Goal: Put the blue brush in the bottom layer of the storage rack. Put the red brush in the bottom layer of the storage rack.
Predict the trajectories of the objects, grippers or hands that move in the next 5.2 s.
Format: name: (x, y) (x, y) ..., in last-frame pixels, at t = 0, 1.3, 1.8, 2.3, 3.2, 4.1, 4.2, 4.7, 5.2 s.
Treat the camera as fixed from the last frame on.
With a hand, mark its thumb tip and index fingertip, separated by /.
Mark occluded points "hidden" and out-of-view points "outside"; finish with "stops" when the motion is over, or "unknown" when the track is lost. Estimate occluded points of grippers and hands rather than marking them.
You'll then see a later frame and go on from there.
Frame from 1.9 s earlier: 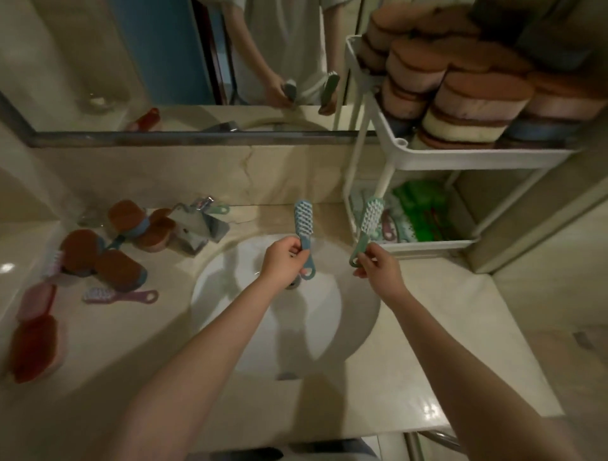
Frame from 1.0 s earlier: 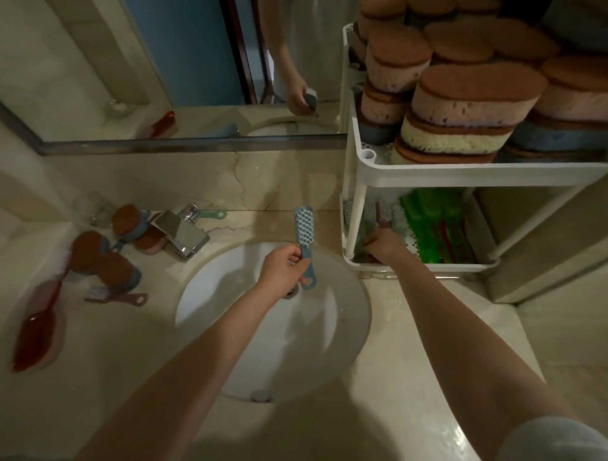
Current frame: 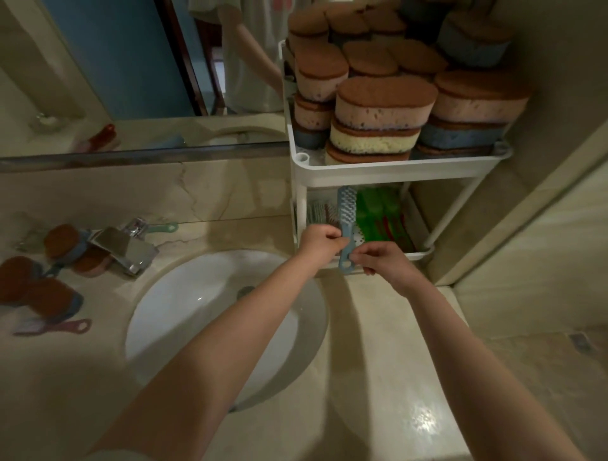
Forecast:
blue brush with white bristles: (347, 228) (323, 231) stops
red brush: outside outside outside outside outside (229, 117) (249, 98) (322, 26) (315, 53)
blue sponge with brown top: (54, 299) (54, 299) (54, 299) (47, 293) (52, 256) (300, 61) (347, 33) outside (418, 32)
left hand: (346, 239)/(345, 239) (232, 266)/(235, 264) (25, 334)/(27, 331) outside outside (223, 127)/(225, 136) (245, 110)/(248, 115) (334, 26)/(323, 43) (325, 41)/(317, 67)
right hand: (349, 259)/(349, 259) (273, 270)/(281, 276) (87, 308)/(95, 301) (25, 313)/(46, 285) (19, 275)/(47, 248) (275, 69)/(312, 19) (324, 34)/outside outside (406, 13)/(432, 16)

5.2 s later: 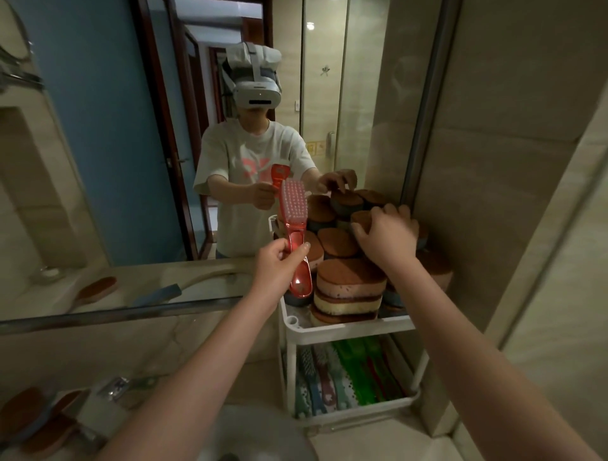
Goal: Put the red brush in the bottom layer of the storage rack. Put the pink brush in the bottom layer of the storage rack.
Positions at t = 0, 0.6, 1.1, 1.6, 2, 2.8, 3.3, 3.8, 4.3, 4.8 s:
red brush: (297, 237) (287, 312) (340, 398) (356, 369) (350, 366) stops
left hand: (306, 243)/(300, 254) (298, 339)/(299, 343) (347, 428)/(346, 424) (344, 410)/(338, 409) (341, 410)/(336, 410) (322, 406)/(323, 407) (207, 447)/(211, 448) outside outside outside
right hand: (357, 221)/(374, 220) (311, 359)/(310, 362) outside (371, 399)/(377, 413) (367, 382)/(371, 393) (362, 386)/(373, 396) (238, 446)/(249, 450) outside outside outside

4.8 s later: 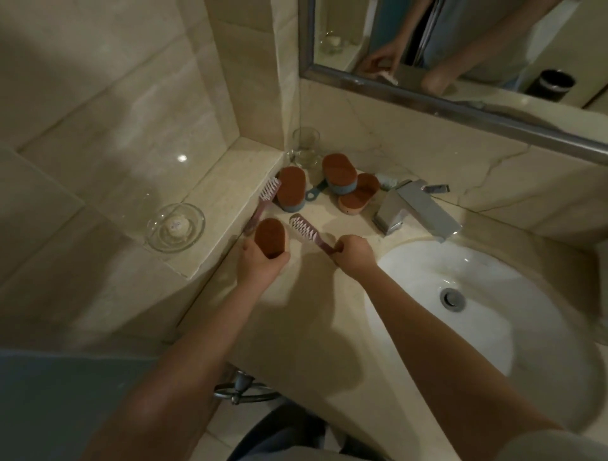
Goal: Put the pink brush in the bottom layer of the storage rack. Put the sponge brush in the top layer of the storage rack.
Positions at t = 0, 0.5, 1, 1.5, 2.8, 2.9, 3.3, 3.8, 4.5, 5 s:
pink brush with white bristles: (316, 239) (490, 230) outside outside outside stops
pink sponge with brown top: (271, 239) (422, 218) (596, 268) outside outside outside outside outside outside outside
left hand: (289, 254)/(256, 232) (444, 241)/(409, 210) outside/(582, 253) outside outside outside outside outside outside (524, 102)/(526, 102)
right hand: (333, 250)/(335, 253) (483, 256)/(487, 257) outside outside outside outside unknown

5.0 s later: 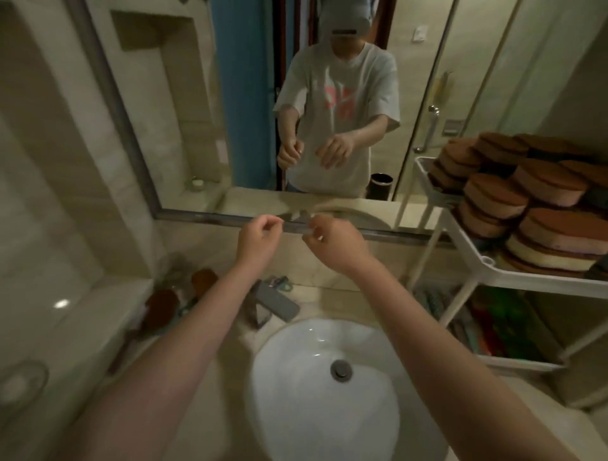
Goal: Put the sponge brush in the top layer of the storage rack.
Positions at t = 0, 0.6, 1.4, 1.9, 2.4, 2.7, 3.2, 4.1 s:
blue sponge with brown top: (161, 310) (164, 308) (172, 301) (191, 263) (255, 223) (330, 210) (456, 200) (495, 170)
blue sponge with brown top: (204, 283) (204, 284) (205, 273) (216, 251) (275, 218) (355, 207) (509, 199) outside
left hand: (279, 222)/(284, 221) (157, 301)/(154, 299) (180, 303)/(157, 301) (188, 272)/(165, 258) (246, 235)/(243, 222) (331, 220)/(320, 197) (474, 214)/(454, 187) (549, 160)/(483, 141)
right hand: (305, 234)/(307, 226) (202, 286)/(211, 275) (193, 277)/(212, 260) (211, 251)/(223, 238) (276, 226)/(276, 208) (358, 211)/(357, 195) (518, 186)/(517, 184) outside

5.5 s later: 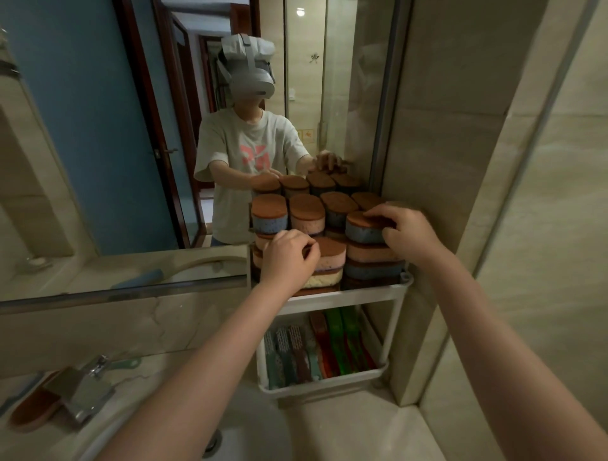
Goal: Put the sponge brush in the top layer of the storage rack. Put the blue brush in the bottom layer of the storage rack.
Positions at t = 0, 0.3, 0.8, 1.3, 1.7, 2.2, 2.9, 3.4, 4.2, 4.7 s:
pink brush with white bristles: outside outside outside outside outside outside outside outside (162, 264) (233, 251)
pink sponge with brown top: (37, 405) (37, 405) (37, 405) (37, 405) (33, 399) (41, 403) (15, 425) (10, 369) (215, 234) (308, 227)
left hand: (313, 242)/(314, 242) (314, 240)/(314, 237) (203, 286)/(211, 289) outside outside outside outside outside (156, 277)/(151, 289) (232, 262)/(235, 268)
right hand: (386, 230)/(363, 212) (359, 230)/(360, 213) (235, 290)/(233, 276) (24, 391)/(26, 378) outside/(16, 404) outside/(12, 415) outside/(12, 409) outside/(6, 359) (197, 252)/(213, 221) (305, 235)/(298, 210)

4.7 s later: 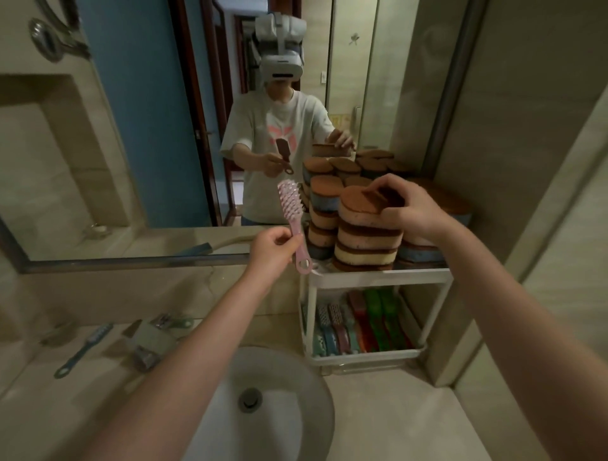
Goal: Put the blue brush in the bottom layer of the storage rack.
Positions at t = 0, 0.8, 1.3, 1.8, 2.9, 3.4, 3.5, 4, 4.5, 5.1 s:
pink brush with white bristles: (295, 226) (286, 258) (327, 338) (358, 320) (349, 329) (349, 329) (349, 329) hidden hidden hidden
blue brush with white bristles: (84, 350) (84, 350) (84, 350) (84, 350) (84, 350) (84, 350) (84, 350) (89, 343) (90, 351) (102, 354)
green brush with white bristles: (176, 323) (176, 323) (176, 323) (176, 323) (176, 323) (176, 323) (176, 323) (169, 326) (179, 331) (194, 329)
left hand: (299, 234)/(300, 241) (293, 268)/(294, 273) (329, 350)/(329, 353) (325, 327)/(302, 312) (266, 345)/(265, 350) (118, 349)/(117, 353) (103, 344)/(106, 345) (91, 354)/(84, 353) (82, 362)/(74, 370) (97, 368)/(93, 373)
right hand: (375, 213)/(365, 189) (331, 254)/(329, 246) (330, 377)/(330, 377) (361, 341)/(364, 352) (290, 364)/(294, 368) (204, 330)/(208, 327) (196, 328)/(200, 324) (170, 334)/(172, 318) (181, 331)/(188, 325) (196, 338)/(195, 336)

